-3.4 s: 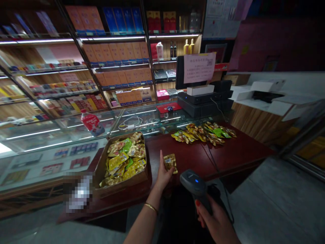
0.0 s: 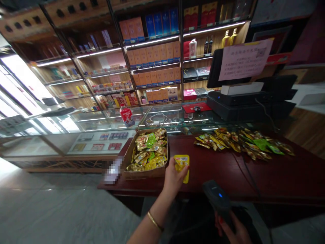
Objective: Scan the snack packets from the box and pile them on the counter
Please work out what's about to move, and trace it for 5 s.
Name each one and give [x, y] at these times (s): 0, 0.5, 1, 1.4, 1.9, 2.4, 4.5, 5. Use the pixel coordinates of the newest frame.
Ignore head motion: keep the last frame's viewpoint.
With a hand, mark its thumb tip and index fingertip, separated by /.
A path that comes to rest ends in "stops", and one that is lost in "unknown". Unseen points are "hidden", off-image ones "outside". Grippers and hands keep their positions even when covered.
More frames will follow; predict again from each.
gray handheld barcode scanner: [217, 197] [223, 195] [221, 194] [225, 197] [220, 191] [216, 189] hidden hidden
yellow snack packet: [182, 167] [190, 168] [191, 170] [191, 170] [190, 171] [190, 171] hidden hidden
left hand: [184, 163]/[177, 160] [195, 173]/[191, 166] [195, 173]/[191, 162] [194, 173]/[192, 167] [191, 173]/[191, 168] [191, 173]/[191, 168] [145, 156]/[142, 155] [151, 158]/[146, 151]
right hand: [217, 215]/[215, 218] [224, 216]/[223, 221] [223, 212]/[219, 218] [226, 215]/[221, 224] [222, 208]/[213, 207] [218, 205]/[214, 218] unknown

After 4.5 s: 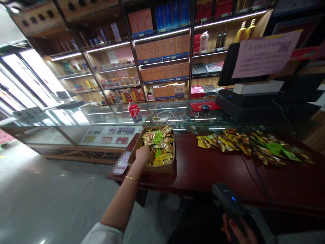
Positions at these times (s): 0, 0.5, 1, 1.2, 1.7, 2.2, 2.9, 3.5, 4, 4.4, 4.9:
gray handheld barcode scanner: hidden hidden [232, 202] [236, 198] [227, 193] [222, 192] [215, 188] [214, 187] [219, 193] [208, 182] [209, 181]
left hand: [152, 151]/[149, 150] [157, 154]/[153, 147] [201, 167]/[193, 153] [198, 165]/[192, 152] [193, 161]/[191, 156] [192, 160]/[191, 157] [193, 161]/[193, 157] stops

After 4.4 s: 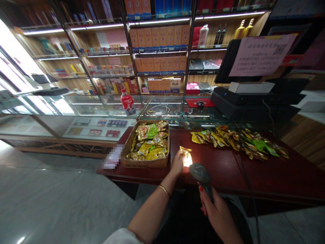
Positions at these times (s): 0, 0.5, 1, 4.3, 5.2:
gray handheld barcode scanner: [201, 176] [202, 175] [206, 173] hidden [214, 181]
left hand: [187, 156]/[187, 152] [187, 155]/[187, 152] [188, 155]/[186, 147] [191, 163]/[189, 154] [191, 165]/[188, 150]
right hand: [201, 187]/[199, 191] [202, 186]/[199, 194] [205, 182]/[200, 182] unknown

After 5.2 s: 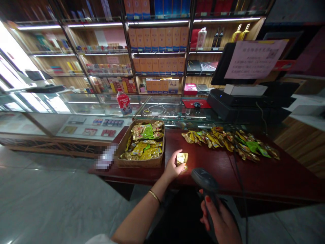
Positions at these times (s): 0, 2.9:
left hand: [185, 166]/[182, 151] [185, 168]/[187, 157]

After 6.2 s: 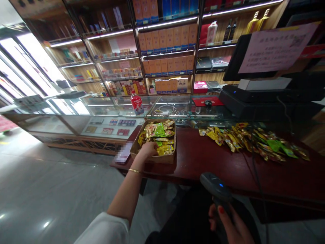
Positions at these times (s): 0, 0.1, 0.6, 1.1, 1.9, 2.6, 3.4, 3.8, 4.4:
gray handheld barcode scanner: hidden [223, 186] [223, 166] [211, 174] [214, 173] [232, 175] [215, 173] [217, 173] [218, 173]
yellow snack packet: hidden [159, 147] [197, 150] [196, 148] [197, 148] [259, 161] stops
left hand: [156, 154]/[158, 149] [157, 148]/[157, 145] [197, 146]/[196, 146] [195, 147]/[196, 147] [194, 147]/[195, 149] [236, 150]/[234, 149] [158, 149]/[160, 141] [157, 147]/[159, 143] [191, 152]/[192, 152]

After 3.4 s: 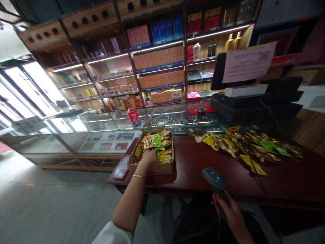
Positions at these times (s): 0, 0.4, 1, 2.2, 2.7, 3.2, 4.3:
gray handheld barcode scanner: [214, 180] [216, 180] [217, 180] [212, 180] [215, 181] [233, 184] [215, 180]
green snack packet: hidden hidden [189, 160] [195, 170] [197, 170] [244, 164] [246, 165]
left hand: [157, 160]/[158, 151] [156, 158]/[158, 154] [188, 161]/[190, 161] [192, 174]/[191, 156] [195, 174]/[195, 157] [244, 169]/[241, 161] [158, 147]/[157, 134]
right hand: [217, 194]/[214, 200] [220, 194]/[216, 198] [220, 194]/[217, 198] [214, 194]/[213, 199] [217, 193]/[215, 199] [234, 199]/[226, 198] [218, 195]/[214, 197]

